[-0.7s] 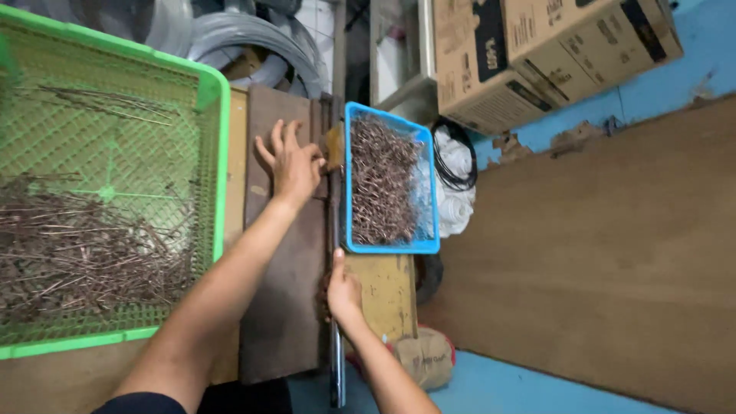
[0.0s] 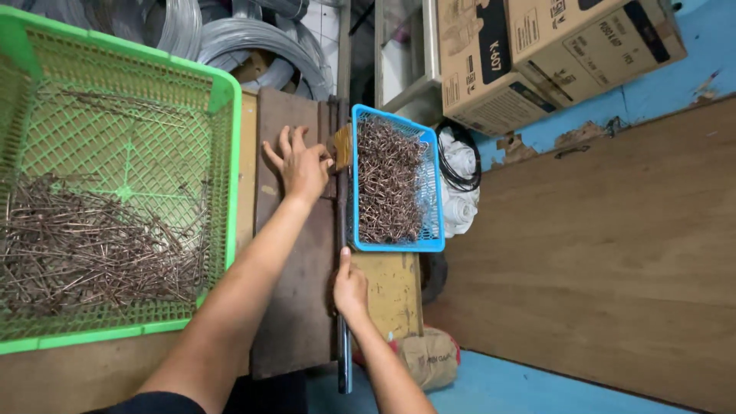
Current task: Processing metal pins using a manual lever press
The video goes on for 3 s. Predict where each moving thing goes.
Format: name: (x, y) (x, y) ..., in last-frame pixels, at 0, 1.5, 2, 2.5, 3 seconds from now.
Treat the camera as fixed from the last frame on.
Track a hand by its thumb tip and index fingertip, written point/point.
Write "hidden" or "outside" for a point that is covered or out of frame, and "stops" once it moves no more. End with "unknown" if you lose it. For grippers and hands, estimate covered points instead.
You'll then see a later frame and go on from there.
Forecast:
long steel press lever: (344, 253) (346, 263) (382, 243) (348, 263) (350, 263)
small copper-colored metal pin: hidden (331, 164) (326, 170) (329, 198) (369, 241)
left hand: (328, 164)/(326, 161) (328, 166)/(326, 160) (327, 172)/(325, 169) (321, 203)/(317, 198) (357, 235)/(356, 230)
right hand: (344, 249)/(335, 276) (354, 255)/(346, 268) (399, 223)/(386, 248) (362, 249)/(351, 260) (383, 244)/(384, 243)

